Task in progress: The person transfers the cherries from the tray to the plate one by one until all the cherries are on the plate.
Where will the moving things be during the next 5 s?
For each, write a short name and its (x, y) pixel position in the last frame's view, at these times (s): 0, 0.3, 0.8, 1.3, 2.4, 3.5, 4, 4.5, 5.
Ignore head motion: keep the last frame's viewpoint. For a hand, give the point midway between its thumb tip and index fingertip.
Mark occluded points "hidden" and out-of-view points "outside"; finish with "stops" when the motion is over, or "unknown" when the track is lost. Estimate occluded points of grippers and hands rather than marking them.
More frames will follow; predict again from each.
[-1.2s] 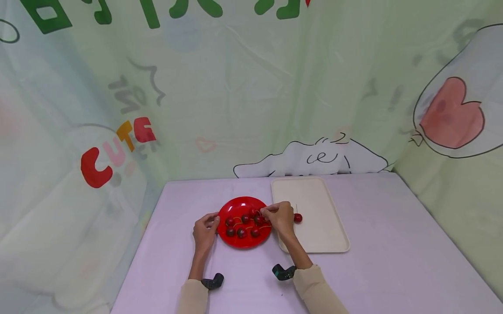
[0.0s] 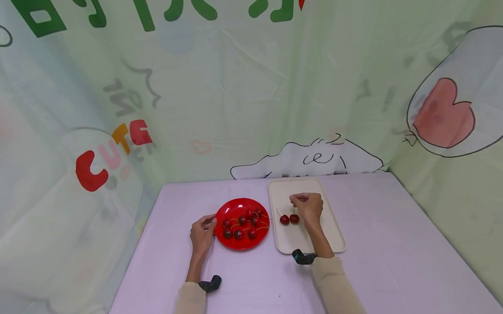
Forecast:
dark red cherry with stem: (295, 219) (295, 219) (295, 219) (294, 218) (297, 217) (295, 210) (293, 210) (291, 211) (287, 211)
right hand: (304, 196) (308, 197) (306, 203) (306, 205) (313, 205) (314, 201) (314, 201) (311, 201) (307, 201)

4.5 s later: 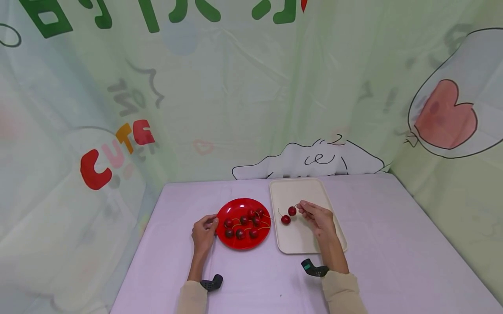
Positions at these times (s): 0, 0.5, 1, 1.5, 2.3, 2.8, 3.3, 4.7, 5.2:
dark red cherry with stem: (292, 211) (288, 210) (283, 212) (276, 212) (267, 211) (263, 209) (256, 209) (246, 209) (244, 209)
right hand: (313, 201) (308, 201) (303, 203) (297, 203) (290, 204) (286, 205) (280, 206) (269, 206) (266, 206)

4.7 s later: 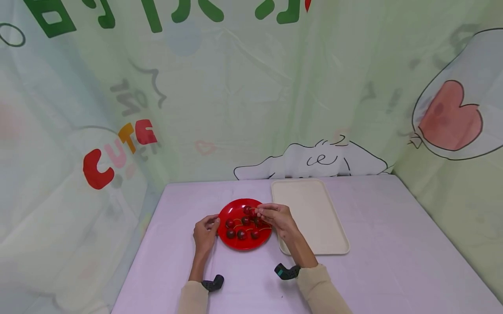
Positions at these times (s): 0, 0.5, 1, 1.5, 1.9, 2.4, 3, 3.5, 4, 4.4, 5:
right hand: (271, 207) (268, 207) (267, 207) (266, 207) (264, 209) (261, 212) (263, 210) (271, 204) (289, 198) (295, 199) (290, 205)

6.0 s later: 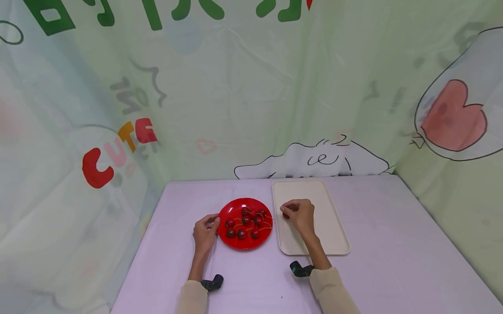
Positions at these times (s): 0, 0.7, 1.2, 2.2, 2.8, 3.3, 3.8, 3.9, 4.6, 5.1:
dark red cherry with stem: (286, 215) (284, 211) (283, 208) (276, 207) (274, 206) (265, 208) (261, 208) (261, 207) (253, 204) (244, 205)
right hand: (294, 206) (299, 202) (301, 200) (298, 204) (295, 204) (286, 208) (282, 209) (281, 210) (272, 207) (262, 207)

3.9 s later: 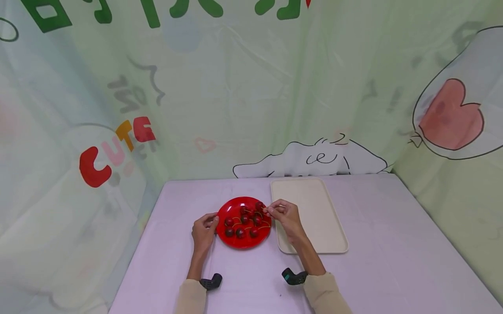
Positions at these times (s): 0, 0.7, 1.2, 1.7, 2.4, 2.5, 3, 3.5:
dark red cherry with stem: (259, 206) (252, 203) (243, 204) (239, 207) (235, 213) stops
right hand: (280, 208) (270, 206) (260, 206) (254, 210) (248, 215) stops

